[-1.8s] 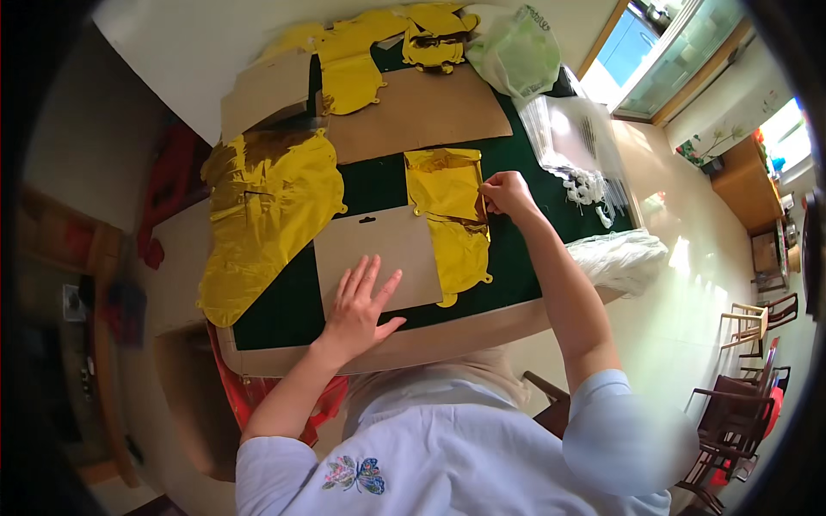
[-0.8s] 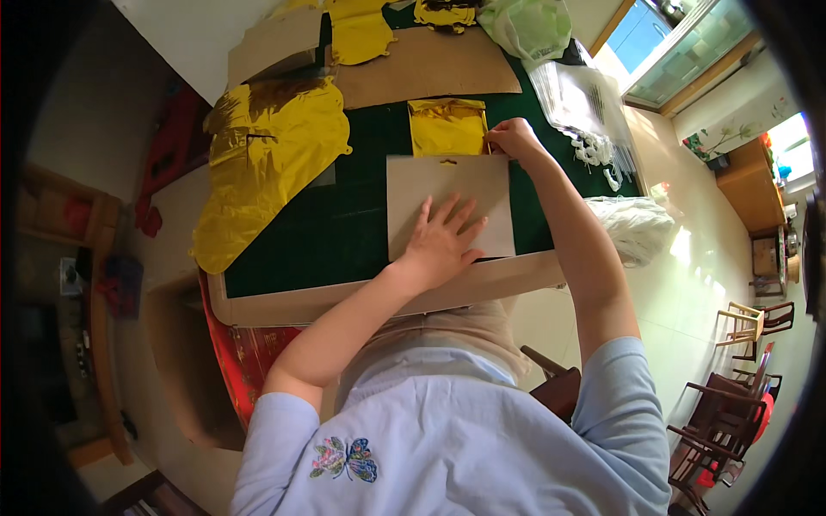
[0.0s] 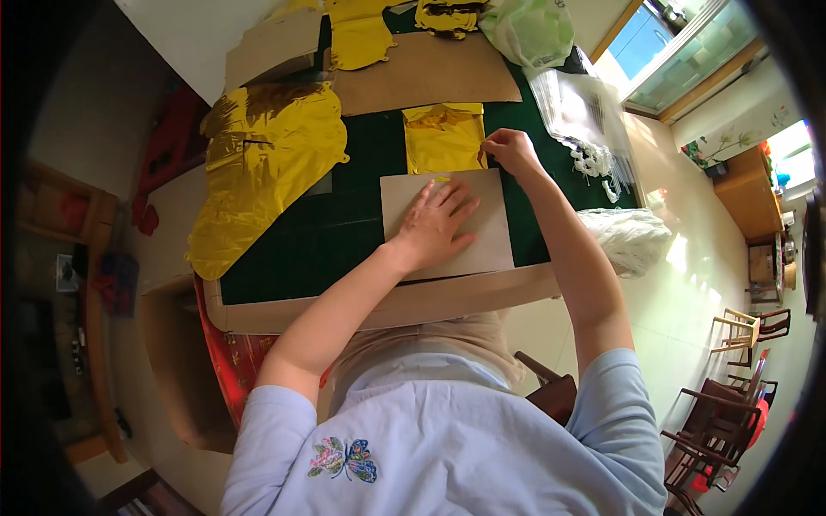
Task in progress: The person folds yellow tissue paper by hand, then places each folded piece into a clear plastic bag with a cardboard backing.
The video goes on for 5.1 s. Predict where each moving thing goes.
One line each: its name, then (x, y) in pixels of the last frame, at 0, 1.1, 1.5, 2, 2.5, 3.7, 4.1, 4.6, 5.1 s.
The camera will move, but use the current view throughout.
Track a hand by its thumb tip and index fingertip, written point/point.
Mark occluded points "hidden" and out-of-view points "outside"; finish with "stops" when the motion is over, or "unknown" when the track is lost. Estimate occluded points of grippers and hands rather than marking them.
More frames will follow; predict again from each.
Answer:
folded gold foil sheet: (445, 139) (455, 197) (457, 204) (457, 202) (458, 203) (452, 214) (446, 214) stops
left hand: (471, 236)/(476, 199) (455, 241)/(456, 219) (425, 245)/(429, 225) (431, 243)/(445, 220) (445, 229)/(444, 228) (452, 216)/(446, 179) (438, 241)/(430, 203) (403, 189)/(402, 175) (434, 237)/(431, 208)
right hand: (482, 146)/(485, 147) (502, 189)/(492, 179) (496, 198)/(490, 192) (495, 198)/(489, 190) (495, 199)/(488, 190) (459, 193)/(452, 169) (453, 212)/(445, 181) stops

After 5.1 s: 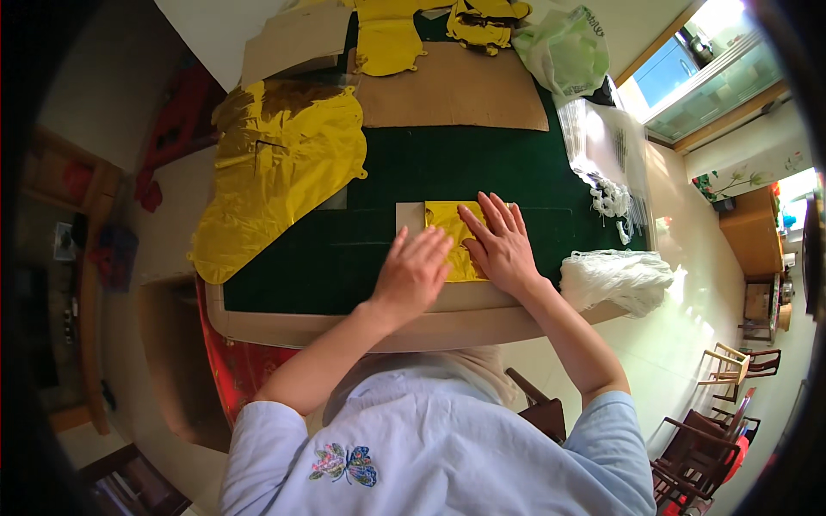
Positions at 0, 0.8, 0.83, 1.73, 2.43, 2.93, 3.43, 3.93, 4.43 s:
folded gold foil sheet: (458, 240) (458, 239) (458, 240) (456, 241) (468, 241) (471, 241) (474, 241) (477, 241) (477, 250)
cardboard backing card with hang slot: (460, 286) (460, 286) (460, 286) (460, 286) (460, 286) (462, 290) (573, 276) (496, 170) (472, 204)
left hand: (446, 264)/(446, 234) (436, 197)/(423, 195) (434, 201)/(422, 194) (441, 244)/(430, 207) (458, 248)/(450, 201) unknown
right hand: (470, 240)/(463, 208) (467, 239)/(459, 210) (467, 239)/(459, 211) (469, 239)/(459, 211) (494, 243)/(501, 207) (528, 246)/(530, 241) (635, 261)/(632, 269) (541, 206)/(537, 198) (532, 221)/(535, 218)

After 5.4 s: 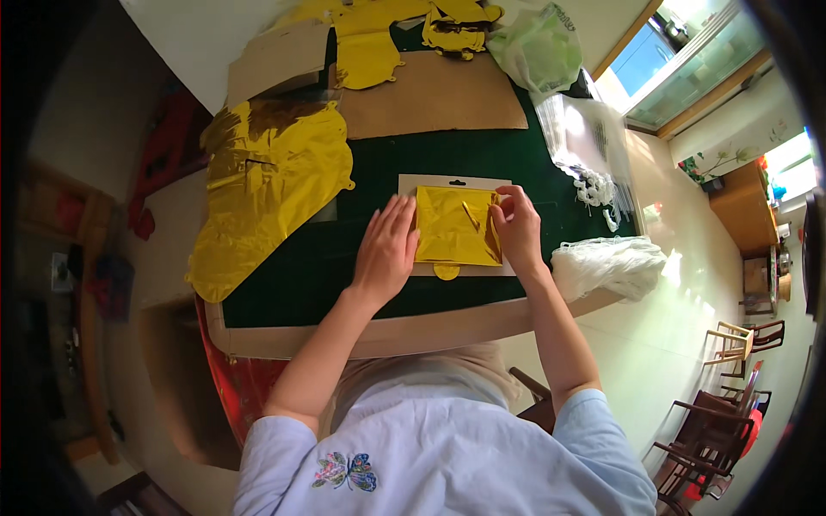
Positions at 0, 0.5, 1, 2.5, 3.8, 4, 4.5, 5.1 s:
left hand: (419, 235)/(415, 202) (444, 233)/(444, 201) (424, 216)/(416, 183) (435, 265)/(461, 233) (440, 237)/(449, 224) stops
right hand: (495, 206)/(500, 190) (456, 226)/(453, 197) (456, 226)/(452, 196) (466, 218)/(485, 185) (475, 273)/(459, 242) (471, 272)/(460, 245) (459, 285)/(456, 260) (510, 287)/(488, 260)

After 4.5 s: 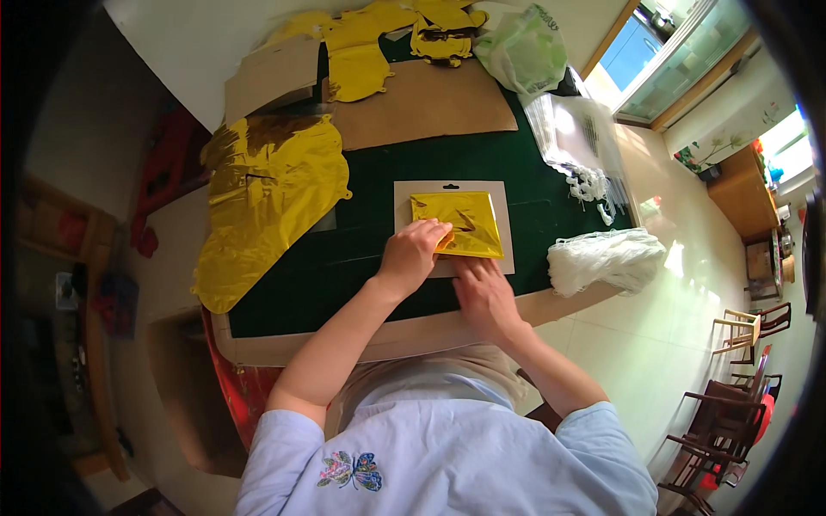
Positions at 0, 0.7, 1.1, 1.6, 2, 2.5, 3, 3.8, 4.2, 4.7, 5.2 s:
small white string bundle: hidden hidden hidden hidden hidden hidden hidden hidden hidden (605, 211) (475, 261)
left hand: (436, 244)/(445, 227) (433, 244)/(445, 225) (435, 241)/(443, 225) (436, 233)/(444, 217) (437, 232)/(446, 218) (438, 232)/(446, 216) (442, 232)/(445, 219) (451, 237)/(449, 226) stops
right hand: (457, 286)/(453, 263) (507, 286)/(484, 261) (495, 278)/(483, 260) (484, 252)/(493, 237) (483, 263)/(480, 251) (503, 260)/(501, 247) (485, 245)/(489, 244) (471, 274)/(465, 249) (468, 288)/(461, 263) (609, 216)/(613, 214) (499, 288)/(497, 271)

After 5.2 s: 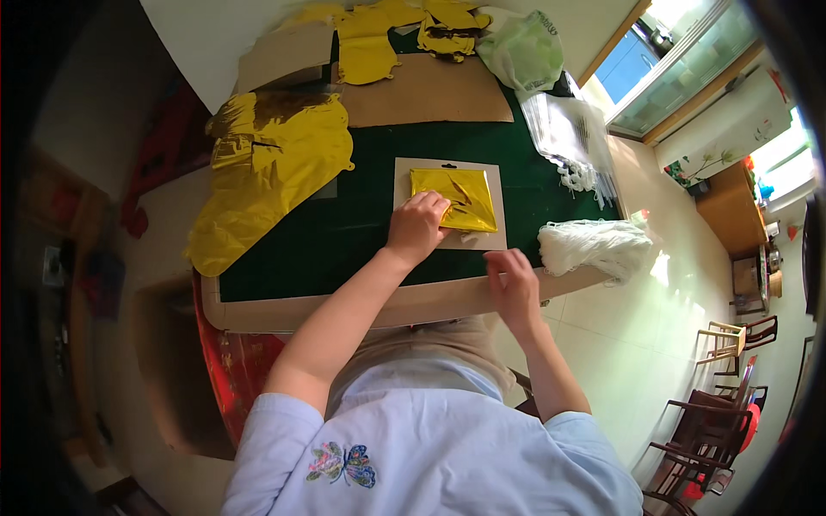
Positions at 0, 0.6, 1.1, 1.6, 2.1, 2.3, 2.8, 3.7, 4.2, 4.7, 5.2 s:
folded gold foil sheet: (453, 200) (452, 199) (448, 198) (443, 205) (442, 210) stops
left hand: (445, 222)/(446, 204) (448, 227)/(445, 206) (447, 231)/(444, 205) (438, 202)/(436, 179) (442, 213)/(438, 182) (409, 188)/(408, 169) (401, 175)/(397, 169) (438, 208)/(419, 169) (404, 200)/(391, 168) (388, 225)/(380, 193) (430, 217)/(423, 186)
right hand: (492, 265)/(491, 248) (451, 255)/(454, 225) (468, 192)/(460, 171) (453, 195)/(453, 173) (444, 196)/(445, 172) (443, 199)/(444, 173) (440, 200)/(442, 174) (450, 200)/(466, 171) (450, 200)/(467, 172) (440, 198)/(456, 168) (466, 180)/(472, 153)

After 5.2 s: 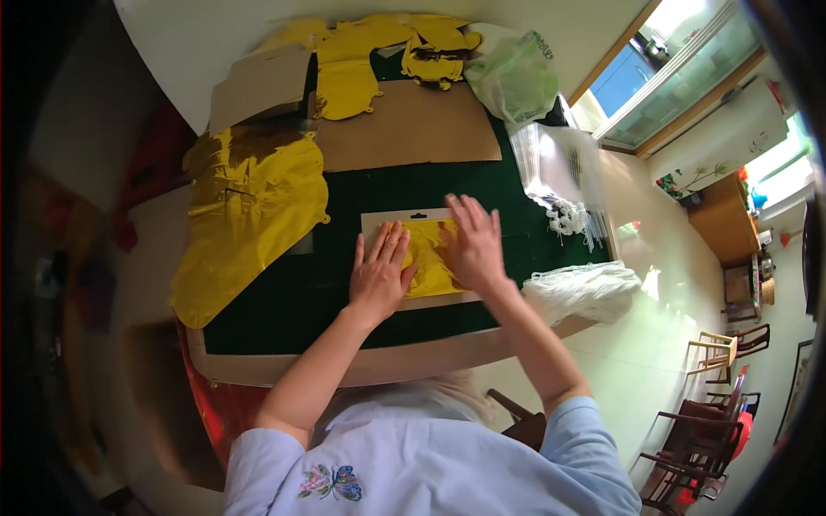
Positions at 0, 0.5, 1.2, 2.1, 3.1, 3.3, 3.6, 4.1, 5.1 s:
folded gold foil sheet: (426, 258) (435, 259) (435, 259) (435, 259) (434, 267) (445, 271) (455, 274) (454, 270) (430, 280)
cardboard backing card with hang slot: (422, 258) (430, 260) (430, 260) (430, 260) (431, 267) (443, 271) (453, 272) (450, 270) (423, 275)
clear plastic bag: hidden (558, 164) (522, 166) (455, 160) (468, 159) (468, 163) (449, 177) (424, 186) (404, 186)
right hand: (454, 228)/(461, 199) (557, 181)/(569, 184) (527, 188)/(531, 189) (487, 196)/(488, 190) (467, 253)/(471, 246) (477, 259)/(482, 252) (488, 260)/(492, 256) (487, 258)/(492, 253) (460, 264)/(481, 246)

